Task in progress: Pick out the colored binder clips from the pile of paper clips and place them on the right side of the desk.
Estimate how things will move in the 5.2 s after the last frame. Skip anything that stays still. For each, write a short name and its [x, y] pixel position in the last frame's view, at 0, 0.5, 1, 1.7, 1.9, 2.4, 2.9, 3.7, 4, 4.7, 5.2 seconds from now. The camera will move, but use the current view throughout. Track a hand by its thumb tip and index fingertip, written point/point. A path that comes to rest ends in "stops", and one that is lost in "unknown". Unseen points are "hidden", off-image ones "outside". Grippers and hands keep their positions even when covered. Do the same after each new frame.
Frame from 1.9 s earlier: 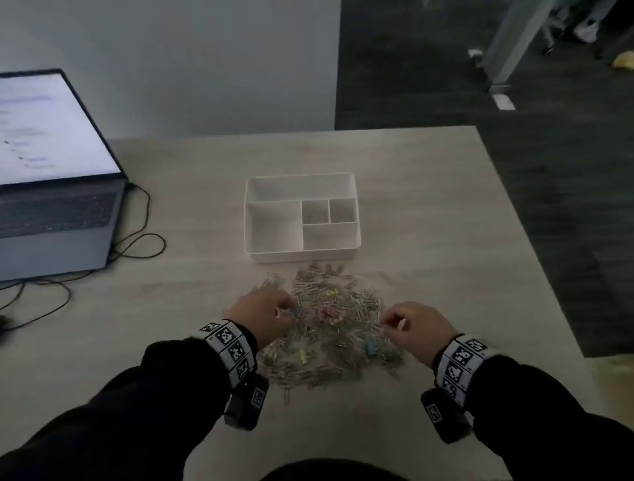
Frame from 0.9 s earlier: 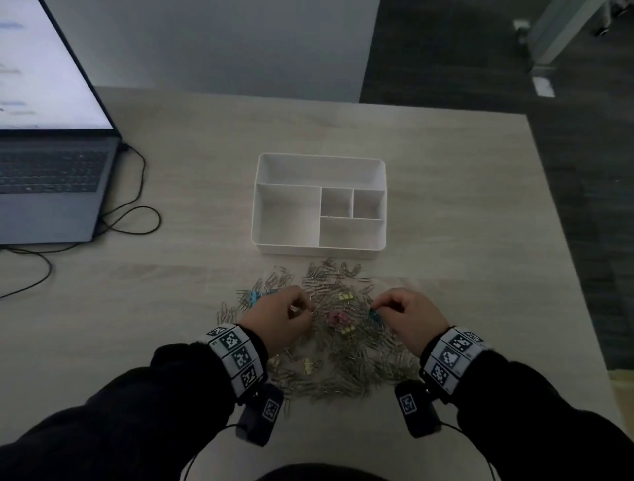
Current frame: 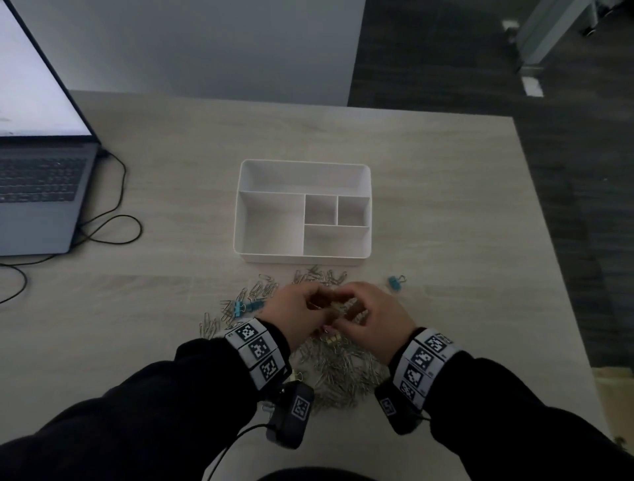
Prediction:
blue binder clip: [239, 308] [244, 305] [256, 311] [288, 309] [319, 320] [415, 312] [433, 300] stops
blue binder clip: [256, 305] [256, 305] [256, 305] [256, 305] [256, 305] [256, 305] [256, 305] [256, 305] [279, 314] [327, 331] [408, 336]
yellow binder clip: [344, 300] [395, 292] [429, 285] stops
yellow binder clip: [331, 305] [331, 305] [337, 304] [406, 291] stops
yellow binder clip: [334, 339] [334, 339] [334, 339] [334, 339] [334, 339] [334, 339] [334, 339] hidden hidden [419, 310] [417, 309]
pink binder clip: [324, 328] [324, 328] [324, 328] [324, 328] [324, 328] [324, 328] [324, 328] [346, 319] [354, 316] [416, 296] [418, 295]
left hand: [333, 314]/[337, 299] [263, 307]/[253, 293] [252, 312]/[252, 310] [280, 313]/[278, 313] [308, 323]/[308, 322] [274, 324]/[274, 327] [247, 344]/[248, 328] [268, 314]/[269, 313] [277, 323]/[281, 321] [316, 315]/[318, 317] [378, 364]/[402, 347]
right hand: [330, 322]/[328, 297] [387, 297]/[382, 287] [335, 306]/[332, 304] [339, 316]/[338, 297] [300, 343]/[300, 297] [400, 318]/[399, 309] [356, 327]/[358, 308] [323, 341]/[320, 338] [357, 321]/[357, 320] [425, 299]/[425, 298] [372, 348]/[368, 343]

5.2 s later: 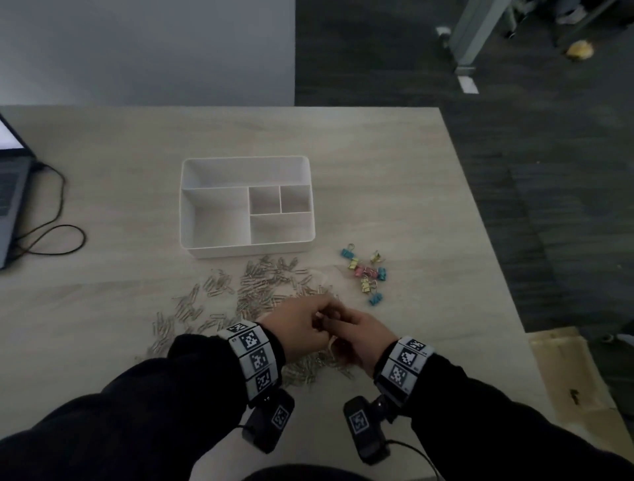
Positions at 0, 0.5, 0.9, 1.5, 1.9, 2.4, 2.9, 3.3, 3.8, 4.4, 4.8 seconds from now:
blue binder clip: [340, 297] [399, 298] [398, 297] stops
yellow binder clip: [251, 362] [251, 362] [251, 362] [251, 362] [251, 362] [318, 326] [379, 294] [384, 293] [390, 291] stops
yellow binder clip: [217, 361] [217, 361] [217, 361] [217, 361] [238, 349] [265, 333] [375, 303] [379, 304] stops
pile of silver paper clips: [272, 303] [272, 303] [272, 303] [272, 303] [272, 303] [272, 303] [272, 303] [272, 303] [272, 303] [247, 332] [235, 335]
left hand: [325, 333]/[346, 315] [292, 311]/[297, 306] [257, 316]/[261, 315] [236, 341]/[225, 334] [212, 357]/[218, 355] [260, 329]/[255, 329] [259, 311]/[260, 317] [223, 314]/[224, 305] [185, 329]/[160, 307] [220, 360]/[206, 301] [215, 370]/[209, 291]
right hand: [320, 321]/[316, 317] [378, 300]/[385, 295] [381, 280]/[381, 276] [330, 303]/[329, 293] [254, 363]/[248, 357] [264, 340]/[258, 332] [384, 295]/[383, 293] [367, 332]/[379, 330] [304, 324]/[310, 326] [276, 351]/[281, 303] [266, 361]/[258, 294]

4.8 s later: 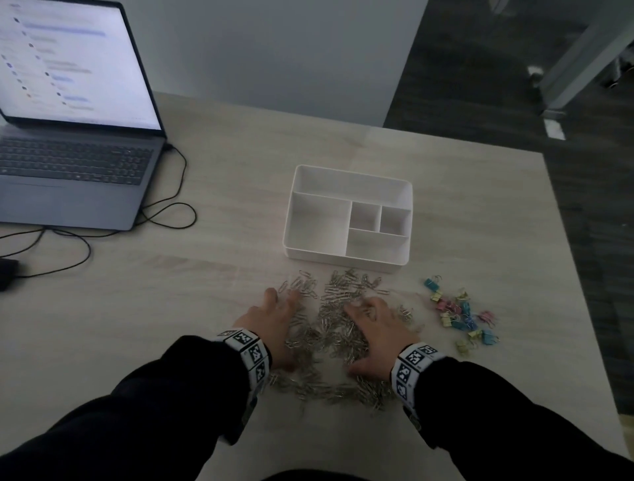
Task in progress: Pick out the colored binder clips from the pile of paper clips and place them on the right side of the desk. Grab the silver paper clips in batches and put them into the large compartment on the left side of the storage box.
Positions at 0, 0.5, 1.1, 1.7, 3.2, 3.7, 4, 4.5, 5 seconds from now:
bunch of silver paper clips: [327, 332] [326, 326] [319, 270] [316, 222] [316, 235] stops
pile of silver paper clips: [332, 342] [327, 339] [309, 315] [309, 315] [320, 336] [331, 344] [343, 348] [333, 352] [326, 350]
left hand: [297, 369]/[301, 292] [310, 329]/[314, 318] [304, 261]/[307, 254] [312, 215]/[317, 215] [290, 324]/[294, 294] [296, 326]/[289, 281] [323, 340]/[324, 294] [251, 325]/[220, 311] [280, 382]/[270, 356]
right hand: [344, 373]/[344, 306] [339, 331]/[334, 323] [332, 270]/[330, 266] [320, 224]/[314, 220] [342, 299]/[342, 275] [378, 329]/[379, 304] [384, 351]/[386, 317] [409, 411]/[431, 381] [362, 379]/[363, 359]

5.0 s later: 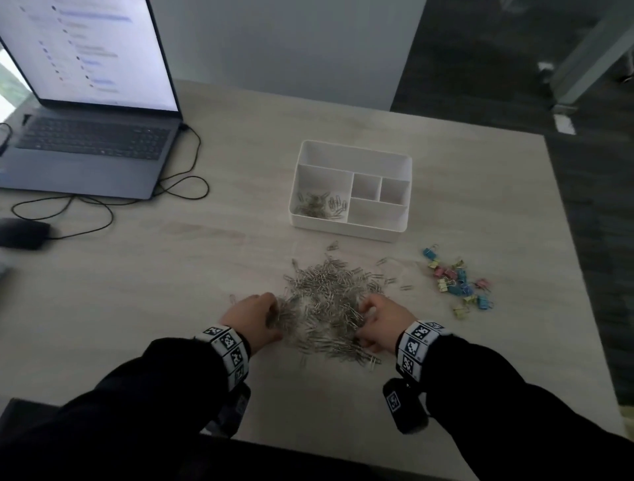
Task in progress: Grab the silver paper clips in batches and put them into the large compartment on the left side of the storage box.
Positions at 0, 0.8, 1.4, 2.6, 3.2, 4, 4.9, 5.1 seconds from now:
bunch of silver paper clips: hidden hidden hidden hidden hidden [336, 289] [328, 256] [325, 216]
pile of silver paper clips: [327, 309] [325, 301] [328, 291] [331, 298] [327, 295] [332, 300] [326, 288] [326, 288]
left hand: [283, 334]/[274, 312] [278, 307]/[281, 304] [266, 318]/[273, 328] [291, 269]/[296, 263] [299, 273]/[305, 259] [314, 304]/[325, 263] [310, 243]/[313, 241] [312, 203]/[312, 202]
right hand: [360, 334]/[361, 315] [331, 329]/[338, 330] [309, 325]/[312, 326] [377, 285]/[376, 271] [340, 263]/[338, 238] [349, 312]/[353, 267] [344, 258]/[345, 255] [336, 216]/[337, 215]

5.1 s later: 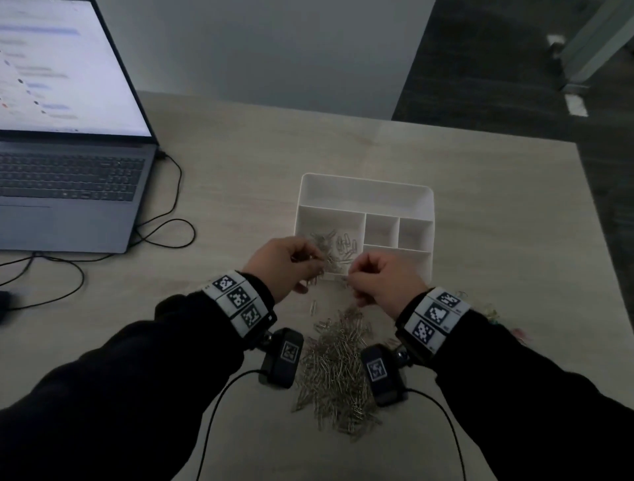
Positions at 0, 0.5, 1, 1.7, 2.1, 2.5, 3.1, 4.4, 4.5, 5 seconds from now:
bunch of silver paper clips: [336, 273] [330, 241] [328, 248] stops
bunch of silver paper clips: hidden hidden hidden hidden [354, 364] [352, 368] [347, 348] [334, 243] [330, 251] [330, 251]
pile of silver paper clips: [337, 375] [337, 375] [337, 375] [348, 385] [355, 382] [352, 389] [347, 383] stops
left hand: [321, 265]/[321, 264] [318, 232]/[330, 229] [311, 284]/[323, 286] [314, 368]/[321, 331] [331, 404]/[336, 331] [336, 378]/[347, 354] [328, 353]/[331, 347] [323, 237]/[326, 231] [318, 242]/[321, 241] [299, 323]/[303, 302]
right hand: [351, 280]/[352, 278] [338, 245]/[333, 244] [361, 299]/[349, 298] [378, 364]/[374, 327] [371, 409]/[380, 336] [368, 385]/[358, 361] [367, 364]/[363, 363] [345, 243]/[339, 238] [350, 251]/[345, 250] [364, 348]/[364, 312]

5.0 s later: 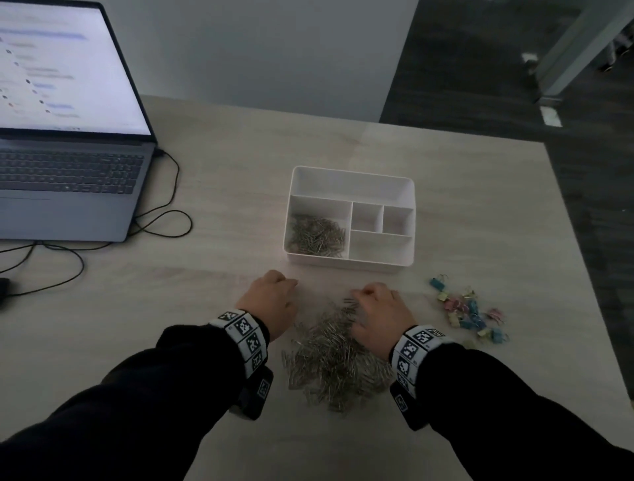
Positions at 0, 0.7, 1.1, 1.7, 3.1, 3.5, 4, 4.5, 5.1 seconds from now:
bunch of silver paper clips: hidden hidden [348, 355] [338, 351] [321, 243] [322, 222] [321, 234] stops
left hand: [291, 302]/[295, 285] [327, 342]/[333, 297] [330, 360]/[326, 307] [325, 376]/[332, 322] [305, 246]/[309, 239] [310, 216]/[317, 211] [310, 216]/[314, 215] [306, 243]/[311, 242] [335, 389]/[331, 319]
right hand: [353, 323]/[353, 292] [396, 348]/[397, 320] [378, 376]/[387, 326] [344, 379]/[345, 326] [336, 254]/[331, 247] [332, 224]/[323, 218] [345, 236]/[339, 237] [374, 297]/[371, 298] [335, 391]/[338, 321]

